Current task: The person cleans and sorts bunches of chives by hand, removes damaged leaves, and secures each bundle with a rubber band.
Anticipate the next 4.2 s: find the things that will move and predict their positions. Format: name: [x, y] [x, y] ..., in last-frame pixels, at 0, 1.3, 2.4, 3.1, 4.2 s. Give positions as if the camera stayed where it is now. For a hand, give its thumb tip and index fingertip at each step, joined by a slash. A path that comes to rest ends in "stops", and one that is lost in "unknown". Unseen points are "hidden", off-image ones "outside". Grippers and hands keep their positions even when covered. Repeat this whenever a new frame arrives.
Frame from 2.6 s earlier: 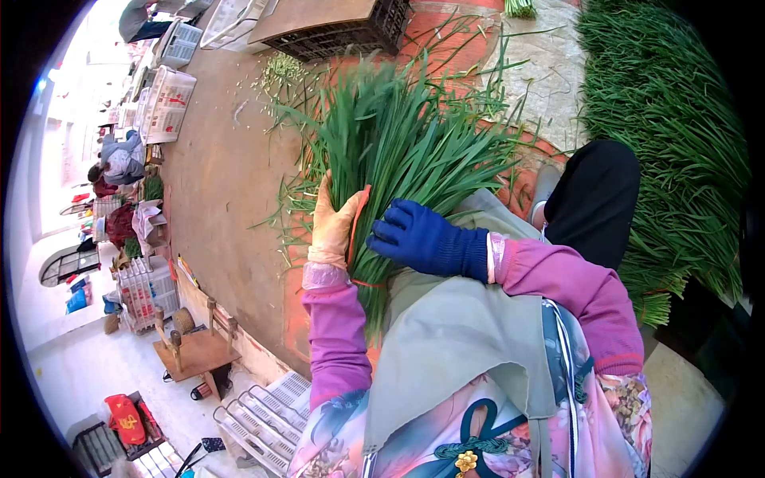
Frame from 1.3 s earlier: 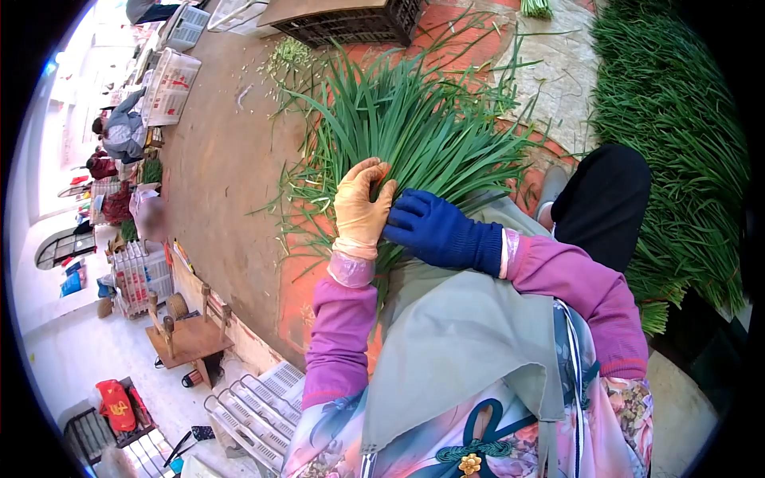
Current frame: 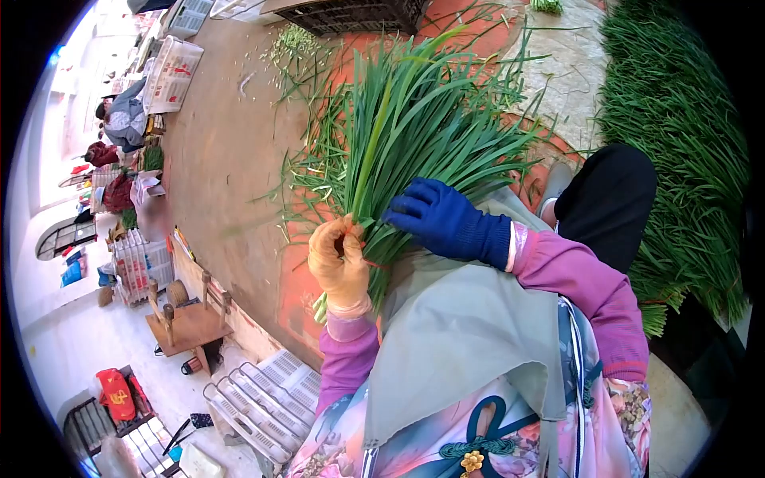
bundle of green chives with orange band: [400, 167] [396, 173] [401, 141] [406, 129] [395, 188]
left hand: [351, 229]/[341, 219] [273, 264]/[246, 259] [400, 204]/[407, 176] [403, 163]/[399, 148] [242, 302]/[238, 297]
right hand: [415, 227]/[390, 218] [408, 212]/[394, 203] [434, 225]/[430, 207] [427, 199]/[417, 168] [456, 189]/[442, 171]

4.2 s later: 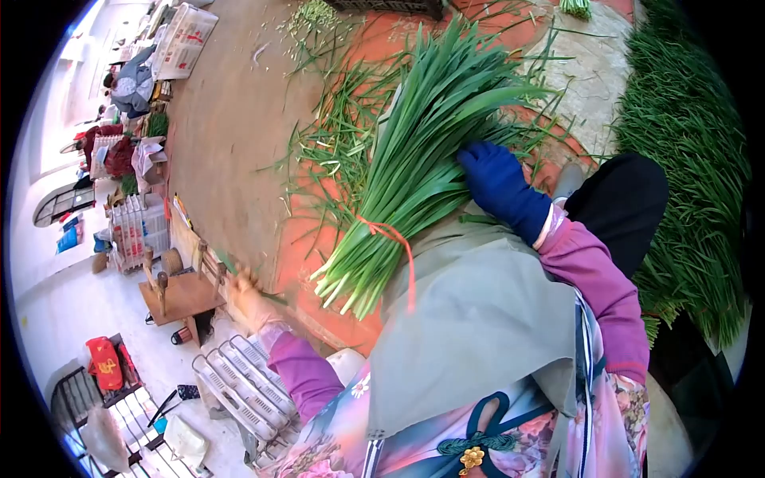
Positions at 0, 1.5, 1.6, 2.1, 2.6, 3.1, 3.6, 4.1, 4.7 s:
bundle of green chives with orange band: [412, 167] [412, 161] [419, 164] [436, 167] [440, 178] [458, 190] [461, 181] [461, 170] [441, 148]
left hand: [242, 272]/[237, 267] [372, 171]/[368, 153] [377, 173]/[375, 156] [383, 192]/[380, 170] [409, 181]/[408, 163] [431, 182]/[429, 166] [428, 179]/[429, 159] [423, 180]/[408, 146] [401, 175]/[391, 146]
right hand: [473, 176]/[461, 156] [508, 180]/[500, 144] [544, 122]/[538, 78] [562, 46]/[544, 34] [493, 46]/[464, 4] [389, 73]/[365, 85] [459, 78]/[418, 77] [460, 8]/outside [438, 246]/[403, 225]

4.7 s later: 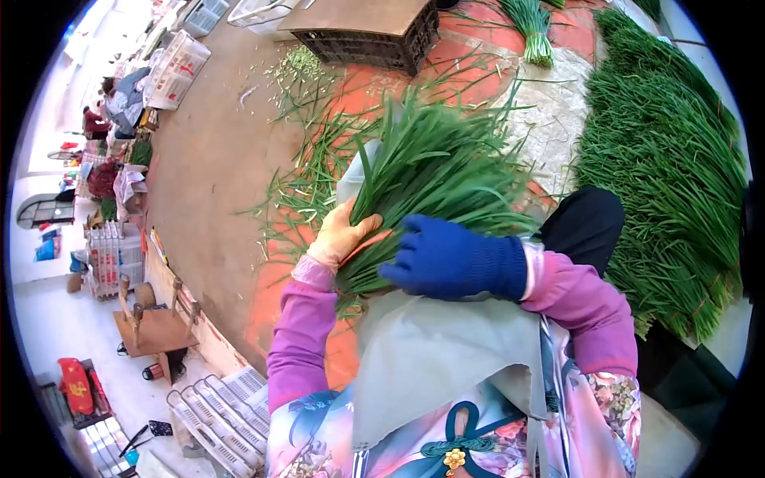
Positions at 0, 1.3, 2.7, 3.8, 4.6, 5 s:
bundle of green chives with orange band: [412, 197] [353, 191] [356, 193] [386, 200] [400, 219] [400, 214]
left hand: [377, 221]/[369, 196] [325, 247]/[336, 225] [326, 194]/[329, 194] [348, 209]/[349, 199] [365, 240]/[363, 224] [370, 237]/[365, 219]
right hand: [411, 280]/[381, 262] [508, 190]/[520, 154] [406, 235]/[384, 210] [451, 260]/[434, 220] [427, 115]/[402, 97] [446, 83]/[385, 61]

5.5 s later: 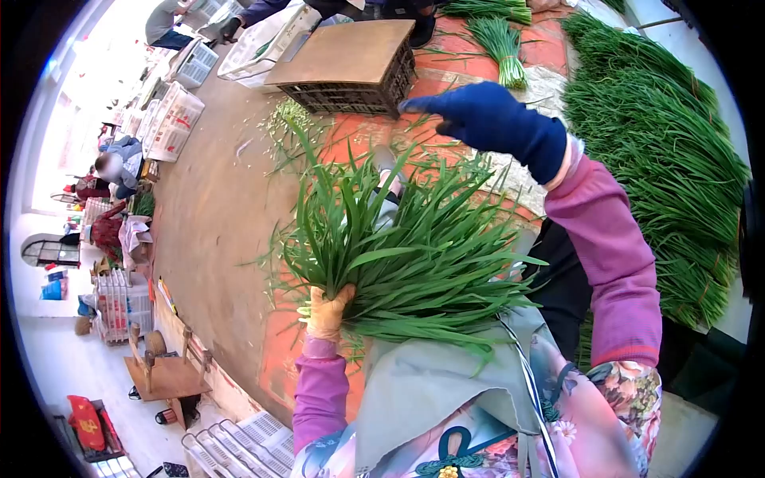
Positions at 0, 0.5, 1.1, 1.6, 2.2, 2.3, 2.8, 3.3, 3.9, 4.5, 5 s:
bundle of green chives with orange band: [388, 265] [388, 266] [394, 260] [394, 252] [403, 247] [405, 246] [401, 240] [397, 235] [374, 219] [376, 237] [385, 242]
left hand: [352, 285]/[342, 271] [350, 289]/[338, 275] [357, 282]/[356, 269] [361, 268]/[359, 251] [364, 251]/[363, 243] [366, 249]/[365, 242] [369, 238]/[367, 229] [364, 298]/[335, 244] [350, 248]/[347, 239] [342, 262]/[341, 253] [362, 274]/[356, 262]
right hand: [438, 125]/[404, 107] [426, 171]/[414, 170] [436, 194]/[437, 175] [490, 212]/[472, 189] [517, 280]/[506, 237] [504, 286]/[501, 250] [490, 264]/[469, 197] [455, 219]/[452, 193] [396, 291]/[364, 275] [408, 288]/[389, 271] [427, 175]/[423, 154]

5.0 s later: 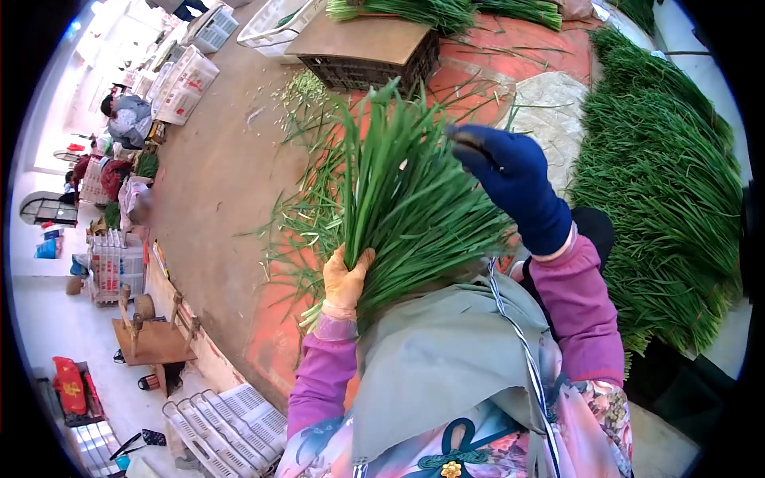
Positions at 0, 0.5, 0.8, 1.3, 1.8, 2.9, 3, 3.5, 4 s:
bundle of green chives with orange band: [397, 221] [426, 224] [428, 224] [424, 227] [347, 191] [502, 164] [507, 164] [520, 175] [516, 173]
left hand: [369, 252]/[365, 239] [385, 260]/[373, 239] [387, 260]/[374, 240] [383, 277]/[364, 229] [324, 233]/[339, 224] [472, 159]/[471, 152] [481, 156]/[478, 147] [484, 164]/[481, 159] [480, 156]/[483, 157]
right hand: [457, 155]/[455, 134] [450, 114]/[431, 103] [470, 95]/[477, 115] [521, 104]/[526, 97] [536, 192]/[524, 188] [514, 151]/[515, 145] [511, 144]/[532, 133] [537, 154]/[540, 147] [607, 198]/[602, 193]

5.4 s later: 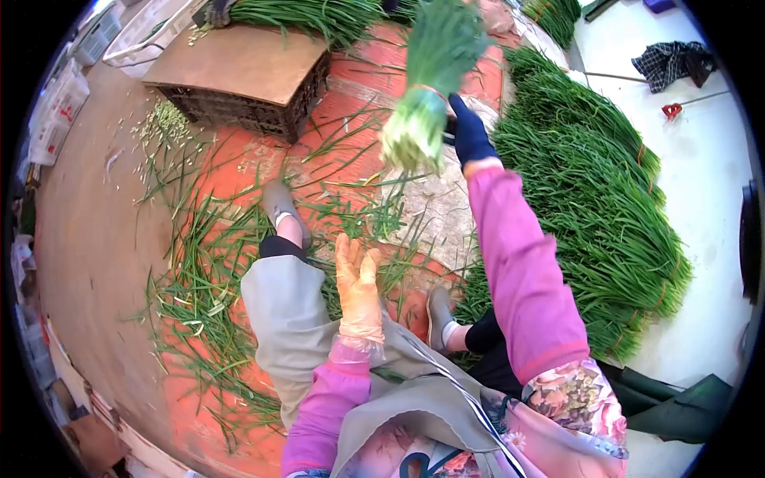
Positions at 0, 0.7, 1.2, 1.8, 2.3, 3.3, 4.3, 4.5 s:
bundle of green chives with orange band: [433, 81] [389, 77] stops
bundle of green chives with orange band: hidden [490, 383] [490, 383] [476, 384] [508, 392] [323, 359] [298, 353] [313, 353]
left hand: [367, 254]/[343, 234] [385, 263]/[387, 254] [380, 314]/[375, 294] [400, 348]/[384, 328] [448, 335]/[445, 311] outside [278, 418]/[256, 379] [315, 436]/[298, 402]
right hand: [449, 97]/[444, 101] [563, 377]/[563, 366] [508, 391]/[513, 399] [510, 375]/[516, 373] [508, 406]/[517, 395] [324, 417]/[288, 421] [342, 446]/[317, 459] [339, 434]/[313, 439]

